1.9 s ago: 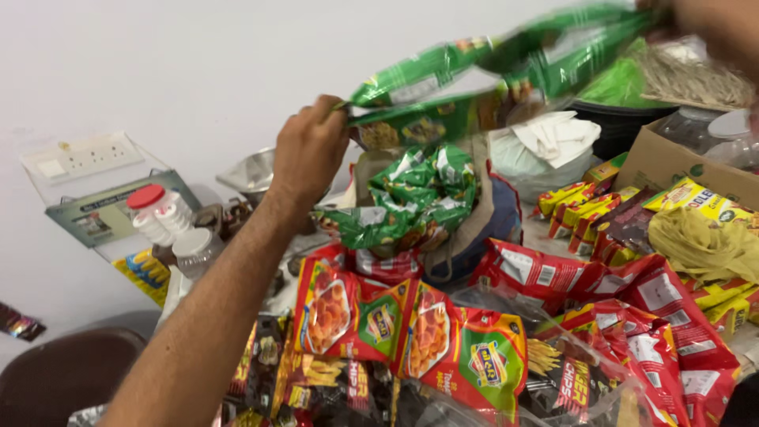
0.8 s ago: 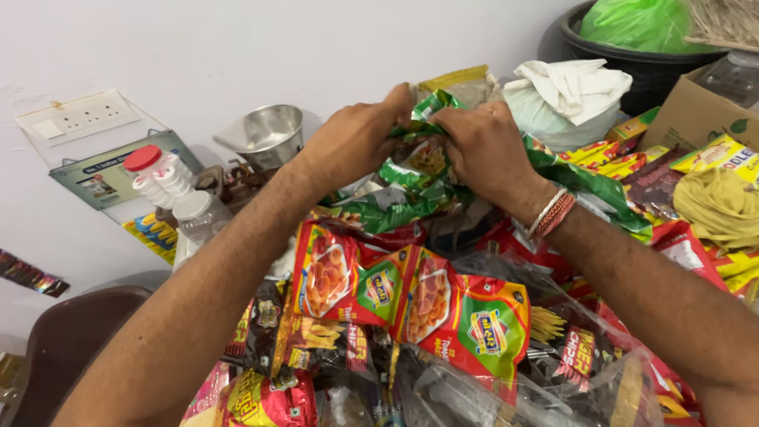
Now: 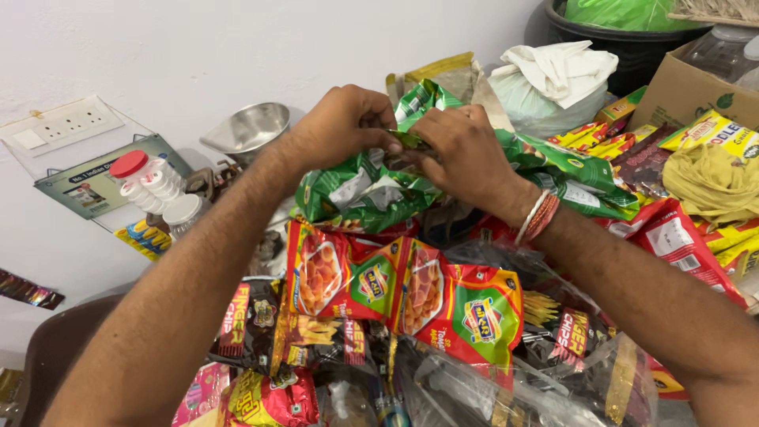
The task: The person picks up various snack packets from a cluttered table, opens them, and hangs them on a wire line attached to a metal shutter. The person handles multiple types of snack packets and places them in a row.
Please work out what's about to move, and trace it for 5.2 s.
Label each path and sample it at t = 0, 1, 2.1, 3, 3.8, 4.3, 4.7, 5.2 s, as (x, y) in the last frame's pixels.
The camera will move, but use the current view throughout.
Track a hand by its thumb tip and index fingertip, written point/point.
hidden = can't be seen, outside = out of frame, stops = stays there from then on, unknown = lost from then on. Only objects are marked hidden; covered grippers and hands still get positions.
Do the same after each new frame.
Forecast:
green Noodles packet strip: (551, 172) (516, 162) (515, 209) (528, 203) (532, 208) (532, 211) (534, 205) (539, 207)
green Noodles packet strip, bunched: (368, 190) (350, 198) (367, 221) (376, 218) (385, 215) stops
left hand: (393, 145)/(387, 137) (387, 142)/(379, 141) (437, 165)/(427, 163) (454, 153)/(438, 150) (459, 150)/(452, 143) (455, 180)/(446, 162) (453, 177)/(452, 152) (452, 192)/(445, 169)
right hand: (412, 161)/(416, 138) (434, 236)/(425, 211) (446, 164)/(457, 166) (463, 150)/(465, 158) (476, 131)/(470, 145) (462, 174)/(460, 177) (471, 153)/(471, 158) (465, 187)/(473, 183)

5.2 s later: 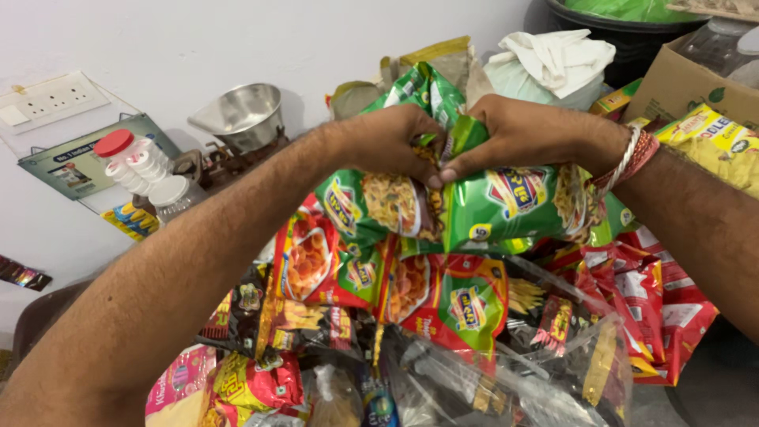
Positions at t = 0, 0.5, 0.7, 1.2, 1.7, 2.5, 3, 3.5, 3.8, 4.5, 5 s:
green Noodles packet strip: (519, 199) (526, 190) (530, 191) (526, 199) (538, 203) (527, 202) (531, 200) (526, 201) (511, 196) (533, 100) (449, 118)
green Noodles packet strip, bunched: (374, 204) (379, 197) (378, 201) (372, 198) (366, 192) (359, 187) (342, 184) (350, 161) (359, 167) (364, 149) (416, 100)
left hand: (436, 186)/(431, 164) (449, 167)/(436, 150) (447, 182)/(440, 160) (443, 187)/(448, 160) (438, 165)/(422, 144) (379, 192)/(385, 153) (355, 186)/(359, 164) (353, 117)/(325, 81) (372, 118)/(359, 86) (322, 171)/(311, 155) (388, 145)/(359, 95)
right hand: (449, 181)/(457, 178) (461, 157)/(463, 156) (462, 166)/(469, 160) (454, 179)/(472, 174) (468, 156)/(455, 149) (501, 195)/(480, 161) (507, 190)/(493, 171) (498, 196)/(480, 176) (482, 190)/(477, 173) (525, 42)/(538, 35) (411, 64)/(412, 47)

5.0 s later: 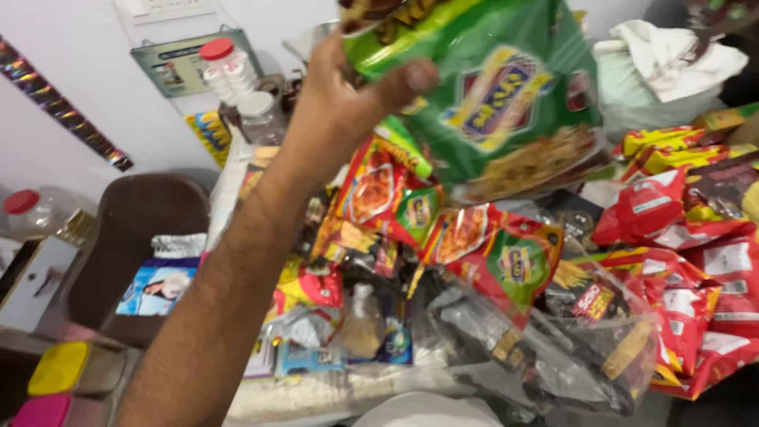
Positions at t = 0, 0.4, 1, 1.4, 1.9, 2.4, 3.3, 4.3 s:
green Noodles packet strip: (486, 83) (327, 103) (175, 218) outside outside outside outside outside
left hand: (417, 81)/(407, 40) (222, 80)/(234, 54) (110, 229)/(131, 193) outside outside outside unknown
right hand: (468, 28)/(474, 12) (402, 57)/(397, 38) (186, 171)/(192, 130) (167, 335)/(176, 283) outside outside outside outside

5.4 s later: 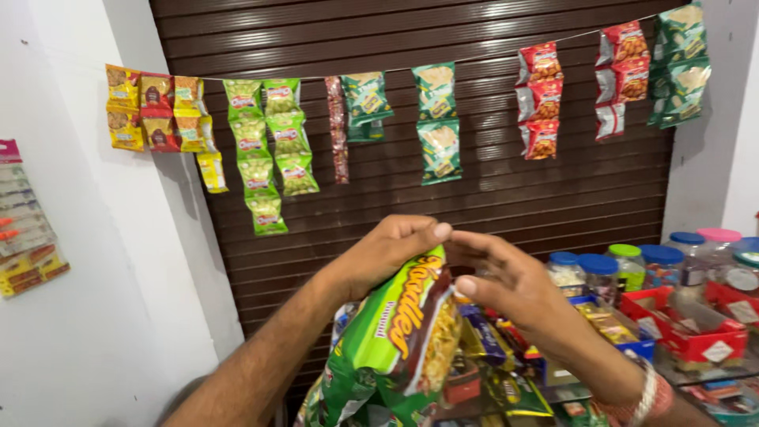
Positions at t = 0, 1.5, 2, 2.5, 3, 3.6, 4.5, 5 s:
green Noodles packet strip: (391, 338) (338, 197) (343, 197) (361, 181) (381, 175) (379, 182) (348, 174) (361, 180)
long lime-green Chipseez strip: (254, 157) (254, 157) (254, 157) (254, 157) (254, 157) (263, 139) (263, 113) (286, 124)
left hand: (442, 226)/(431, 255) (328, 193)/(324, 168) (332, 166)/(330, 155) (331, 160)/(328, 141) (323, 128)/(318, 107) (255, 105)/(252, 103) (246, 51)/(239, 43) (298, 64)/(294, 53)
right hand: (473, 283)/(459, 252) (322, 132)/(323, 135) (339, 133)/(343, 138) (350, 124)/(356, 128) (376, 124)/(382, 130) (376, 129)/(383, 134) (345, 134)/(353, 146) (360, 139)/(370, 148)

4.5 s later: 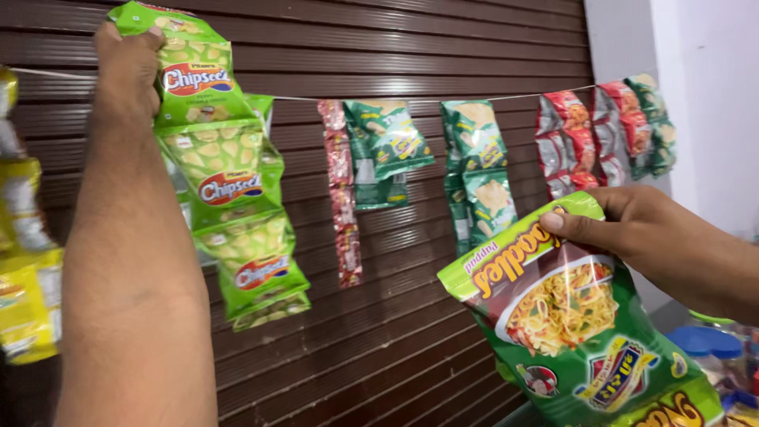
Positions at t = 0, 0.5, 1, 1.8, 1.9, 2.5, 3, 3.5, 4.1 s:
green Noodles packet strip: (581, 326) (619, 336) (624, 351) (635, 366) (635, 366) (625, 367) (629, 367) (623, 373) (629, 372)
long lime-green Chipseez strip: (219, 172) (299, 198) (323, 214) (321, 232) (320, 232) (323, 211) (327, 235) (345, 207) (353, 235)
short lime-green Chipseez strip: (263, 148) (263, 148) (263, 148) (236, 198) (233, 198) (250, 188) (242, 180) (240, 211) (240, 211)
left hand: (162, 31)/(136, 14) (294, 78)/(278, 57) (306, 112)/(301, 101) (284, 127)/(257, 117) (282, 130)/(248, 120) (288, 132)/(281, 125) (294, 111)/(276, 92) (322, 144)/(310, 122) (329, 168)/(316, 142)
right hand: (549, 218)/(549, 244) (586, 229)/(585, 248) (600, 241)/(594, 254) (612, 265)/(609, 282) (614, 267)/(610, 283) (603, 273)/(603, 290) (612, 278)/(611, 293) (614, 284)/(608, 293) (617, 280)/(615, 291)

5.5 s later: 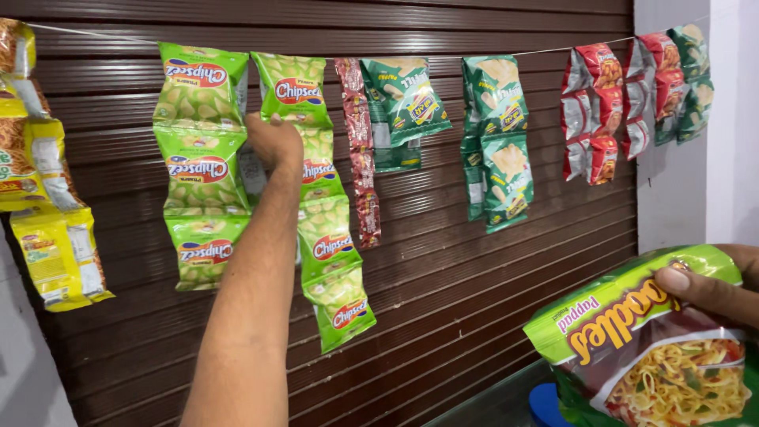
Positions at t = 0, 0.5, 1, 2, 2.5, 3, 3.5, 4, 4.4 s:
green Noodles packet strip: (652, 350) (647, 354) (653, 360) (673, 368) outside outside outside outside (687, 321)
long lime-green Chipseez strip: (318, 202) (324, 192) (310, 186) stops
short lime-green Chipseez strip: (204, 168) (222, 162) (239, 167) (266, 261) stops
short dark-green snack strip: (403, 109) (403, 109) (403, 109) (409, 94) (423, 47) (507, 205) outside outside hidden
left hand: (276, 115)/(263, 117) (296, 107)/(265, 81) (187, 81)/(149, 55) (408, 85)/(381, 83) (401, 43)/(394, 39) unknown
right hand: (667, 277)/(655, 277) (659, 283)/(647, 280) (662, 271)/(644, 276) (686, 282)/(672, 295) outside outside outside outside outside/(696, 164)

